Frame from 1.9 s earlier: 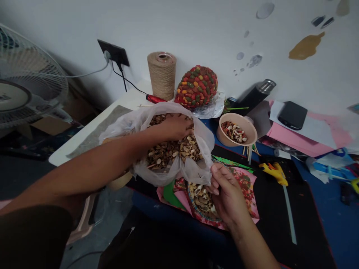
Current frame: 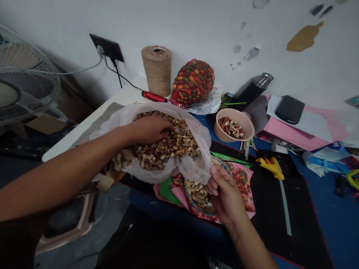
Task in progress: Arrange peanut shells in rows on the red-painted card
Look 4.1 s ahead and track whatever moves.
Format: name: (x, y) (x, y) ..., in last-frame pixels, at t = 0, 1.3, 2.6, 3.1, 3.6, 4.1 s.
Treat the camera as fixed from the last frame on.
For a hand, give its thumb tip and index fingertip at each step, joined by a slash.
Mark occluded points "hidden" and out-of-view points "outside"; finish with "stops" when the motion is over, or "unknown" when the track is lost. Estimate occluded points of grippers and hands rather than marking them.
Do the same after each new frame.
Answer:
left hand: (167, 134)/(171, 132) (164, 135)/(167, 132) (161, 129)/(166, 125) (157, 149)/(161, 146) (162, 152)/(163, 153) (170, 160)/(172, 163)

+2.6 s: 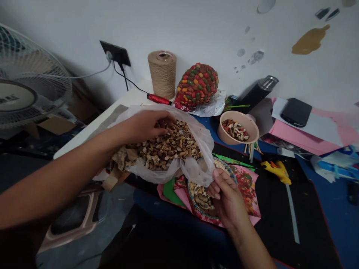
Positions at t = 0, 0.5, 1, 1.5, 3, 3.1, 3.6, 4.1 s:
left hand: (165, 130)/(170, 126) (160, 150)/(164, 147) (165, 153)/(166, 154) (173, 161)/(175, 164) (152, 157)/(153, 161) (151, 161)/(153, 163) (154, 162)/(153, 166) (162, 156)/(160, 157)

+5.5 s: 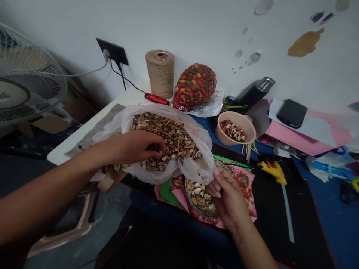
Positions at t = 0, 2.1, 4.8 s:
left hand: (158, 154)/(160, 155) (165, 128)/(167, 129) (165, 134)/(171, 136)
right hand: (214, 169)/(212, 175) (213, 170)/(212, 176) (217, 167)/(220, 176)

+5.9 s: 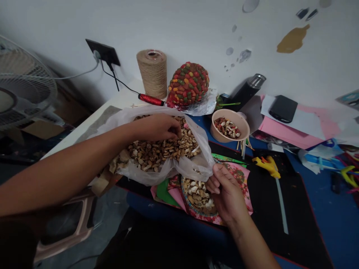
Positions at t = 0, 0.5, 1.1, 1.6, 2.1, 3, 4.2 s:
left hand: (175, 137)/(178, 137) (166, 139)/(172, 140) (173, 143)/(174, 144) (175, 140)/(175, 141) (185, 172)/(190, 174) (186, 136)/(190, 136) (198, 150)/(200, 150)

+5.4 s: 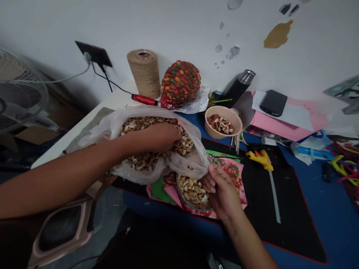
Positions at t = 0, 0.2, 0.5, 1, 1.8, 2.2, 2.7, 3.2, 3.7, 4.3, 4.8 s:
left hand: (174, 142)/(174, 145) (177, 144)/(181, 145) (183, 150)/(184, 152) (183, 154)/(184, 154) (199, 195)/(195, 195) (175, 143)/(175, 145) (161, 131)/(163, 130) (165, 133)/(165, 134) (162, 131)/(165, 133) (160, 131)/(159, 133) (167, 131)/(164, 133)

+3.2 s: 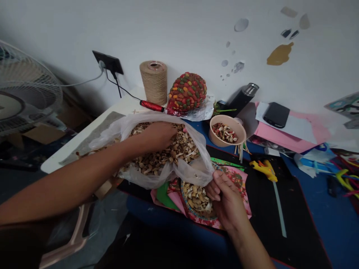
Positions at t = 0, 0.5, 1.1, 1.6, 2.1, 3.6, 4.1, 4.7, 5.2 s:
left hand: (171, 139)/(171, 140) (169, 137)/(171, 139) (167, 136)/(165, 139) (175, 138)/(171, 139) (177, 147)/(182, 142) (180, 124)/(180, 125) (201, 201)/(204, 200) (162, 147)/(164, 146) (166, 147)/(165, 148)

